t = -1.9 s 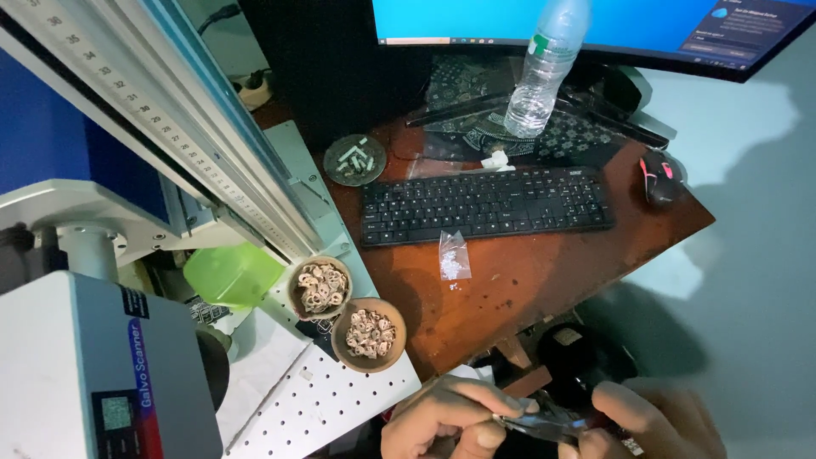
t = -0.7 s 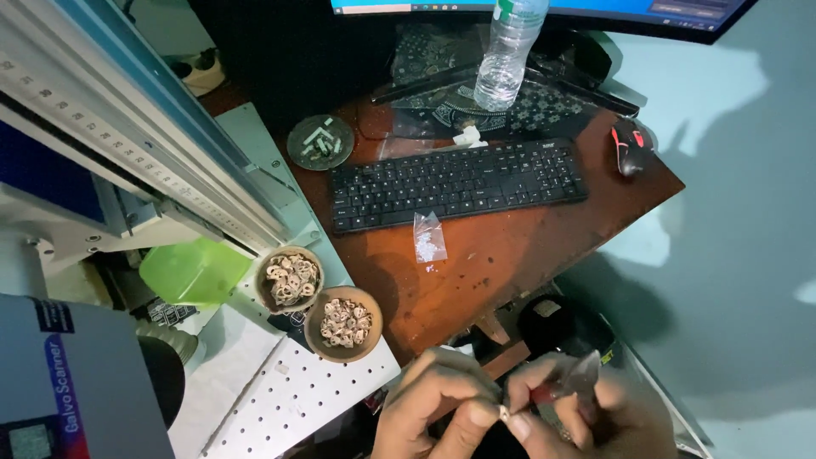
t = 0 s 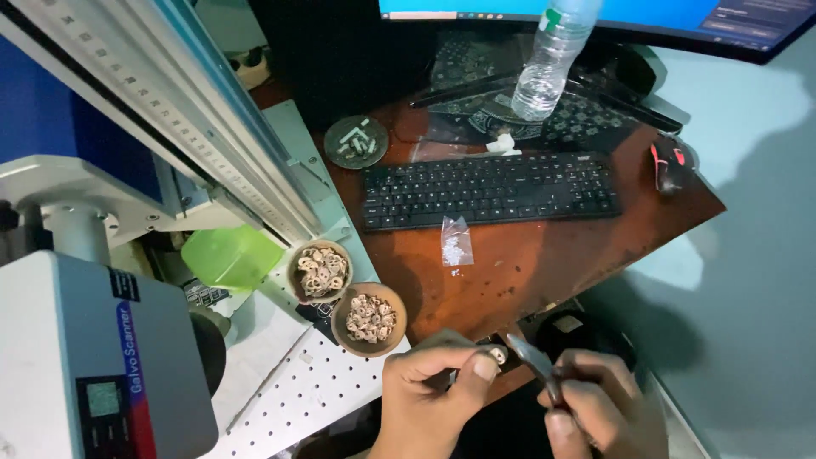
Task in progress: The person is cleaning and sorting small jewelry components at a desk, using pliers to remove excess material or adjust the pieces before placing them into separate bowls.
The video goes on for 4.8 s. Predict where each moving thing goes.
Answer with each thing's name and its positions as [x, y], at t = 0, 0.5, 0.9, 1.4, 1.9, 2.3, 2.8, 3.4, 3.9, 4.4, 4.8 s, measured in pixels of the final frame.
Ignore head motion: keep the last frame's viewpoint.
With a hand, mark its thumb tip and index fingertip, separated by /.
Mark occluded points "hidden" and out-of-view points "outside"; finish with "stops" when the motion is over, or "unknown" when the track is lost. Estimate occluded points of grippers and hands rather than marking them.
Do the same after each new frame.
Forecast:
red-handled pliers: [548, 376] [536, 385] [527, 379] [555, 387] [603, 398] [599, 389] [608, 398] [610, 402] [617, 414] [621, 418] [555, 284]
small rose-gold heart pendant: [497, 354] [488, 359] [487, 358] [486, 357] [511, 418] [510, 422] [516, 421] [520, 428] [522, 434] [520, 429] [500, 302]
left hand: [493, 358]/[500, 363] [492, 366]/[502, 376] [493, 365]/[495, 392] [475, 354]/[484, 381] [505, 403]/[500, 440] [505, 414]/[509, 420] [515, 410]/[523, 399] [513, 406]/[529, 411] [515, 411]/[528, 422] [512, 410]/[521, 416] [493, 306]/[506, 304]
right hand: [561, 397]/[547, 401] [535, 392]/[538, 414] [522, 391]/[533, 400] [547, 402]/[543, 408] [534, 421]/[583, 412] [526, 427]/[583, 449] [528, 426]/[589, 452] [538, 423]/outside [540, 435]/outside [534, 431]/outside [507, 307]/[544, 323]

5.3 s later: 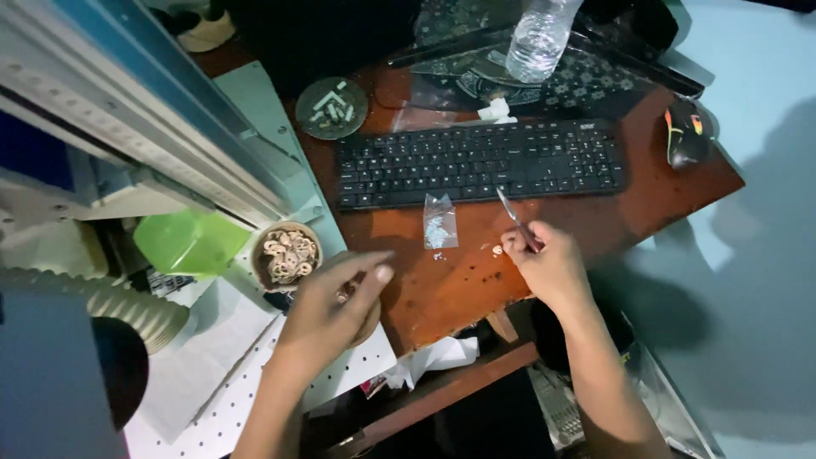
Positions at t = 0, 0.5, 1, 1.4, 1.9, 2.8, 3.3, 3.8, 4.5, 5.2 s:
red-handled pliers: [523, 228] [566, 243] [578, 247] [578, 239] [468, 269] [475, 250] [567, 320] [564, 398] [594, 423] hidden
small rose-gold heart pendant: hidden hidden hidden hidden hidden hidden [421, 310] [455, 343] [478, 359] [469, 375]
left hand: [385, 272]/[394, 256] [341, 320]/[346, 307] [311, 325]/[342, 301] [335, 322]/[341, 315] [356, 305]/[364, 299] [318, 267]/[317, 258] [416, 318]/[422, 304] [452, 350]/[450, 340] [465, 367]/[473, 355] [457, 379]/[464, 364]
right hand: [514, 247]/[524, 255] [535, 255]/[550, 266] [546, 256]/[565, 269] [562, 251]/[576, 246] [457, 276]/[467, 274] [459, 266]/[464, 265] [492, 319]/[502, 313] [479, 362]/[503, 361] [496, 362]/[530, 372] [476, 388]/[509, 372]

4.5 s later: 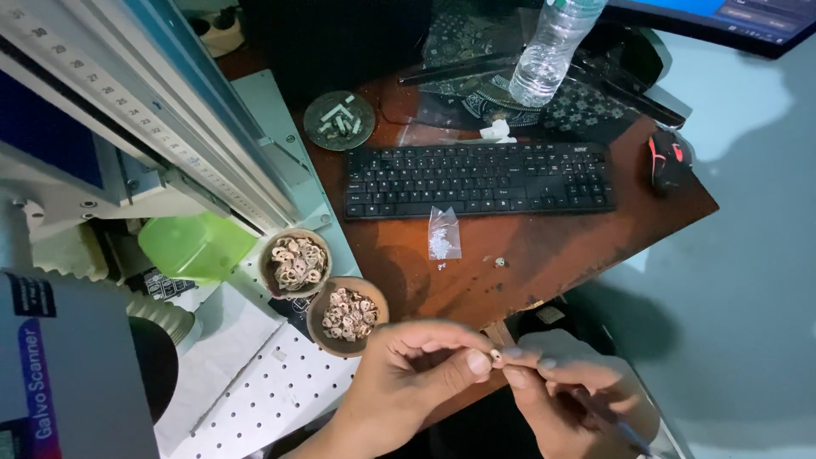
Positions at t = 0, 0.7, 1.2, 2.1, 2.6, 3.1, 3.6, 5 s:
red-handled pliers: [604, 418] hidden hidden hidden [559, 365] [562, 372] [564, 376] [580, 426]
small rose-gold heart pendant: [496, 358] [495, 370] [509, 393] [504, 404] [500, 417] [501, 417] [500, 416] [498, 450]
left hand: [488, 364]/[495, 354] [484, 374]/[489, 361] [500, 398]/[501, 386] [488, 405]/[500, 395] [502, 447]/[514, 406] [500, 430]/[494, 418] [492, 434]/[487, 413] outside/[488, 438]
right hand: [509, 363]/[543, 372] [498, 385]/[538, 366] [532, 397]/[555, 376] [522, 395]/[544, 367] [514, 404]/[508, 347] [510, 411]/[509, 359] [513, 412]/[512, 361] [568, 412]/[615, 452]

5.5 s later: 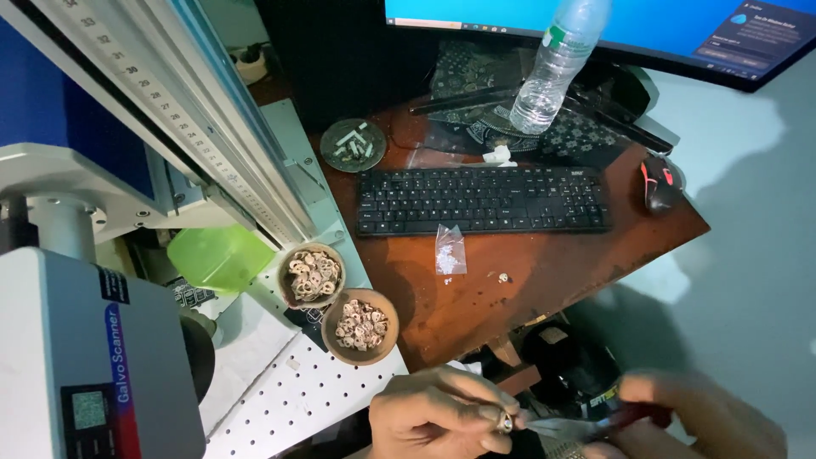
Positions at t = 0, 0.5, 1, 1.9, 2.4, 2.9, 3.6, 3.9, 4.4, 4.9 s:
red-handled pliers: [599, 428] [604, 436] [598, 431] [588, 411] [590, 417] [590, 415] [588, 395] [580, 390] [570, 397] [572, 402]
small rose-gold heart pendant: [505, 422] [513, 416] [513, 411] [511, 413] [512, 418] [512, 415] [501, 395] [497, 396] [502, 403] [505, 408]
left hand: [509, 437]/[491, 411] [514, 440]/[499, 414] [509, 427]/[499, 416] [515, 428]/[498, 413] [514, 431]/[498, 418] [508, 432]/[501, 411] [495, 409]/[488, 389] [486, 399]/[496, 375] [497, 398]/[505, 387] [499, 404]/[506, 390]
right hand: [572, 421]/[603, 408] [618, 426]/[616, 392] [587, 423]/[598, 423] [583, 420]/[615, 441] [578, 419]/[617, 437] [583, 422]/[605, 435] [598, 391]/[617, 420] [589, 395]/[615, 414] [580, 404]/[602, 407] [583, 407]/[603, 413]

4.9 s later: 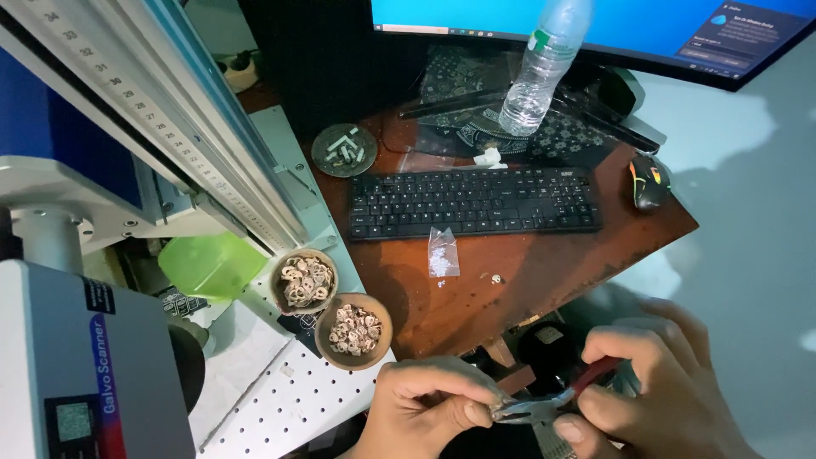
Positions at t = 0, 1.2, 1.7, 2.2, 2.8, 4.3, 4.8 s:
red-handled pliers: [564, 402] [566, 413] [562, 417] [551, 392] [505, 374] [513, 382] [537, 381]
small rose-gold heart pendant: [496, 409] [496, 420] [493, 421] [484, 394] [476, 339] stops
left hand: [490, 405]/[498, 392] [482, 416]/[496, 402] [481, 417]/[494, 403] [478, 401]/[481, 384] [463, 346]/[464, 330] [470, 351]/[470, 337] [470, 350]/[469, 335]
right hand: [573, 406]/[595, 412] [559, 420]/[594, 425] [561, 417]/[594, 432] [554, 402]/[582, 405] [529, 386]/[494, 399] [528, 389]/[493, 407] [528, 423]/[520, 387]

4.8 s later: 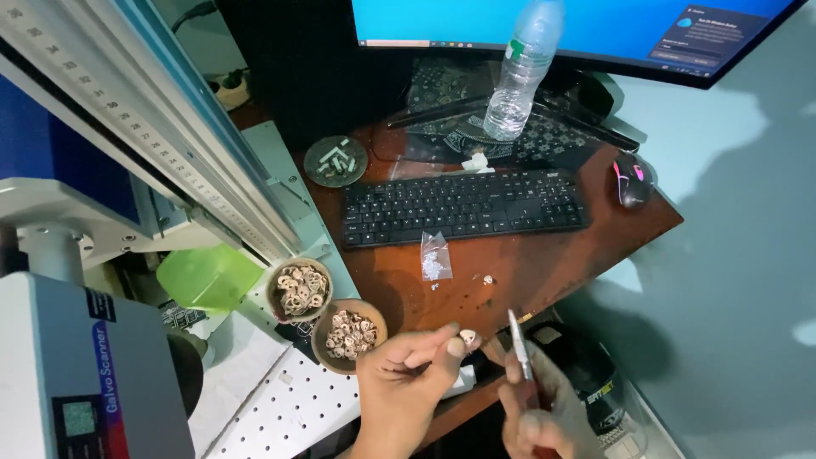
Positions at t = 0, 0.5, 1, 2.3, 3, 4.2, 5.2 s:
red-handled pliers: [528, 375] [529, 367] [515, 363] [492, 354] [542, 391] [547, 404] [538, 347]
small rose-gold heart pendant: [468, 337] [466, 331] [468, 329] hidden [489, 395] [490, 402] [500, 353]
left hand: [460, 346]/[459, 333] [458, 338]/[458, 325] [461, 339]/[461, 325] [467, 340]/[466, 329] [479, 387]/[453, 388] [481, 399]/[446, 413] [498, 353]/[481, 334]
right hand: [520, 415]/[512, 382] [516, 386]/[532, 320] [501, 388]/[508, 354] [487, 379]/[489, 343] [493, 393]/[490, 393] [496, 403]/[498, 394] [506, 356]/[504, 355]

